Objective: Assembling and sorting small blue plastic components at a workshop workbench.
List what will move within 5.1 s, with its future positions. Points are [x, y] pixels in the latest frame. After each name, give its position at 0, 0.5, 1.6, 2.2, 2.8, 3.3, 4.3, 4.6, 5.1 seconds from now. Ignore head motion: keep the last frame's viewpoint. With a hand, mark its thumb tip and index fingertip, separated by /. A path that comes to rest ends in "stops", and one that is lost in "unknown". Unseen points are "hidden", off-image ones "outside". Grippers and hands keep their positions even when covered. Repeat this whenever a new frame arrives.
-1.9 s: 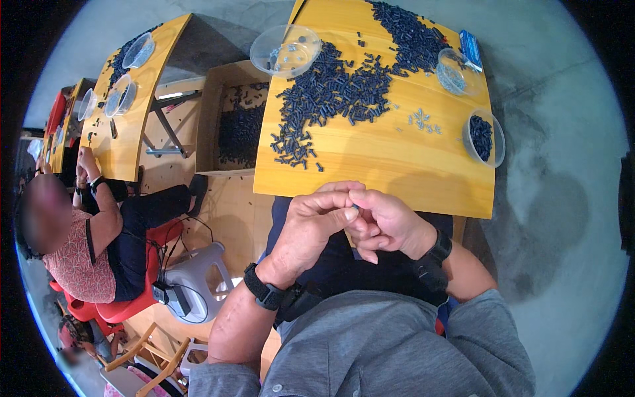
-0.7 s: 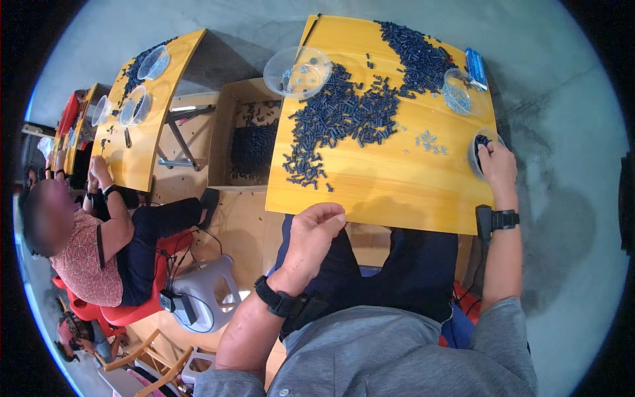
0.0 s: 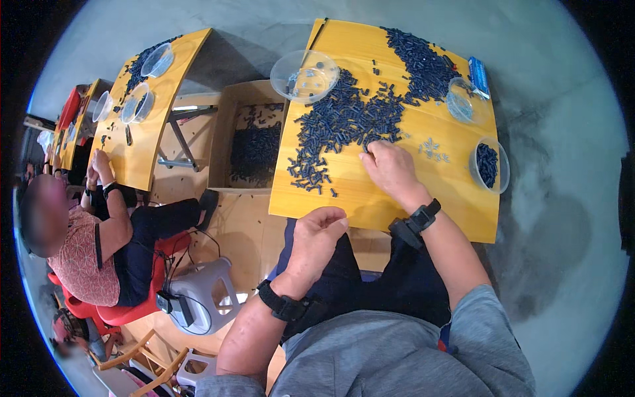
dark blue plastic sleeve: hidden [354, 173] [352, 218] [349, 208] [351, 212] [355, 215] [355, 219] [355, 219] [360, 221]
tiny metal spring: hidden hidden hidden hidden [396, 181] [359, 210] hidden hidden hidden
left hand: [346, 222]/[345, 215] [336, 209]/[338, 203] [342, 213]/[350, 220] [343, 213]/[350, 211] [345, 216]/[353, 214] [352, 221]/[360, 217] [351, 221]/[358, 221] [352, 222]/[358, 222] [356, 224]/[363, 223]
right hand: [365, 155]/[374, 156] [358, 177]/[362, 181] [417, 160]/[418, 158] [419, 157]/[419, 156] [404, 175]/[399, 175] [365, 205]/[359, 207] [362, 213]/[359, 214] [364, 215]/[361, 213] [369, 215]/[364, 214]

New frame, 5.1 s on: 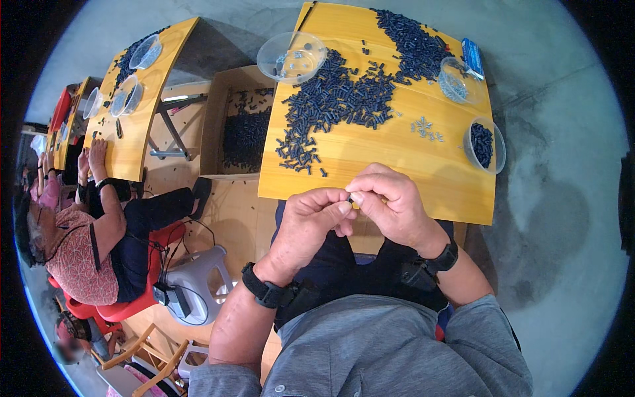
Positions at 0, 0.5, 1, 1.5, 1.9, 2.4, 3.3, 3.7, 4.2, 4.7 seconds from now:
right hand: [358, 194]/[353, 193] [357, 193]/[353, 191] [358, 195]/[355, 193] [359, 199]/[359, 195] [355, 208]/[355, 204] [366, 192]/[366, 195] [388, 128]/[385, 119] [369, 124]/[364, 117] [358, 123]/[353, 119] [340, 124]/[341, 122]

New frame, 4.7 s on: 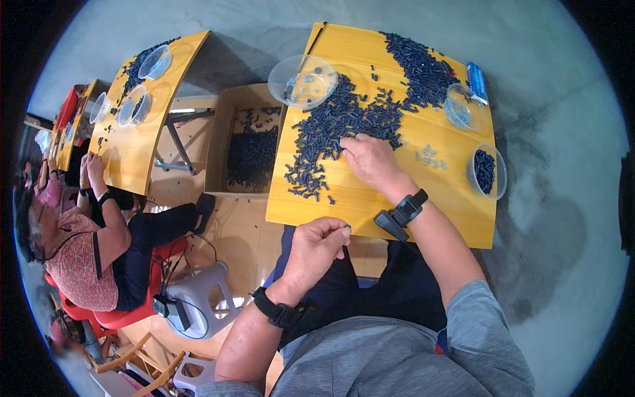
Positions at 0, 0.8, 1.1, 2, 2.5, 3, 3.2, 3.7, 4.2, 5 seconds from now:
dark blue plastic sleeve: [348, 227] [357, 226] [359, 231] [363, 237] [363, 238] [362, 239] [360, 234] stops
small dark blue plastic pin: hidden [376, 179] [372, 216] [367, 235] [367, 237] [366, 230] stops
left hand: [347, 231]/[349, 233] [351, 231]/[356, 227] [355, 235]/[361, 231] [356, 240]/[364, 238] unknown
right hand: [348, 151]/[349, 149] [382, 178]/[376, 178] [383, 207]/[375, 212] [372, 225]/[369, 234] [373, 231]/[369, 237] [368, 235]/[366, 238] [373, 225]/[371, 228] [374, 225]/[369, 228] [371, 227]/[368, 231] [361, 228]/[360, 228]

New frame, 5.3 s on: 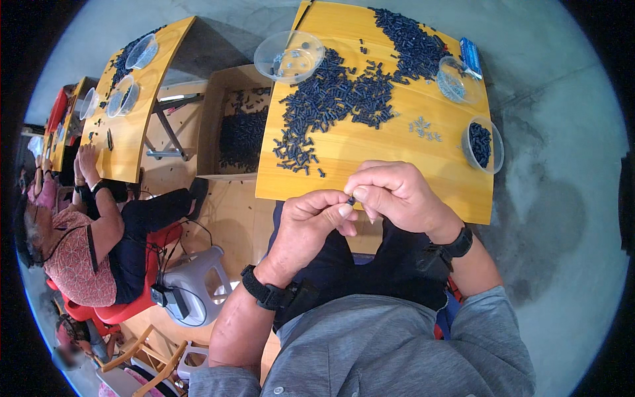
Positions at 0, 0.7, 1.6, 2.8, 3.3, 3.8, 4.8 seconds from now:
dark blue plastic sleeve: [351, 201] [355, 209] [353, 202] [356, 208] [358, 205] [363, 216] [353, 228]
left hand: [345, 207]/[352, 201] [351, 212]/[359, 211] [350, 209]/[356, 203] [356, 214]/[360, 207] [357, 216]/[362, 206] [362, 223]/[368, 221] [354, 230]/[360, 231]
right hand: [358, 192]/[353, 197] [360, 200]/[359, 209] [365, 176]/[359, 222] [361, 201]/[357, 205] [372, 184]/[365, 214] [366, 191]/[373, 243] [351, 207]/[357, 239]

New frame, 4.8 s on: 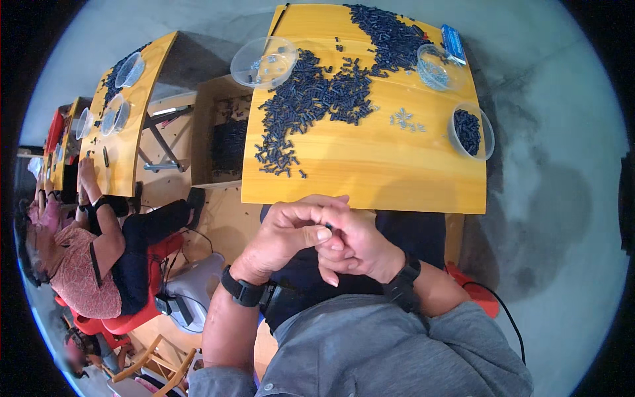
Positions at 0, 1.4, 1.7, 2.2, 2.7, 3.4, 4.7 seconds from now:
dark blue plastic sleeve: [329, 227] hidden hidden [332, 208] [333, 205] [334, 212] [332, 211]
left hand: [329, 229]/[336, 229] [326, 228]/[335, 220] [327, 219]/[333, 215] [330, 215]/[334, 207] [326, 211]/[332, 201] [331, 219]/[335, 210] [331, 219]/[334, 216]
right hand: [326, 206]/[335, 237] [322, 211]/[332, 236] [333, 202]/[327, 231] [340, 201]/[339, 221] [345, 198]/[346, 216] [340, 200]/[348, 222] [341, 211]/[337, 208]

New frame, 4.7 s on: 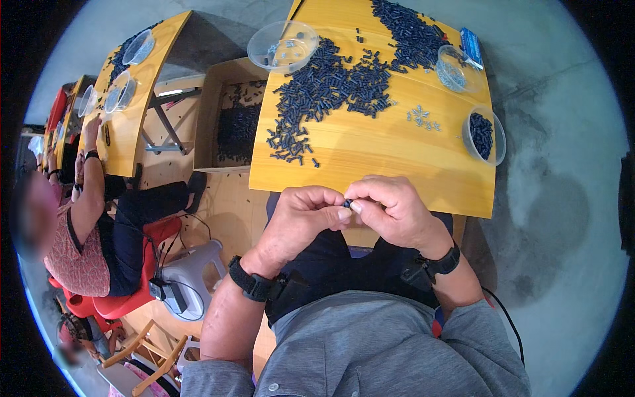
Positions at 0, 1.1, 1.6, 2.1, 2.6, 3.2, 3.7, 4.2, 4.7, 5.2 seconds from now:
dark blue plastic sleeve: hidden hidden hidden hidden hidden [364, 135] [350, 178] [349, 214] [344, 205] [346, 207]
left hand: [346, 211]/[349, 208] [345, 220]/[352, 212] [334, 199]/[332, 187] [328, 198]/[329, 191] [329, 198]/[328, 192] [324, 183]/[324, 173] [332, 185]/[339, 179] [344, 213]/[347, 218] [339, 206]/[346, 205] [342, 208]/[349, 209]
right hand: [358, 204]/[353, 200] [340, 196]/[343, 225] [471, 124]/[472, 136] [431, 114]/[433, 116] [374, 121]/[382, 121] [370, 141]/[368, 142] [360, 183]/[358, 185] [357, 219]/[358, 217] [405, 111]/[404, 110] [400, 105]/[402, 108]

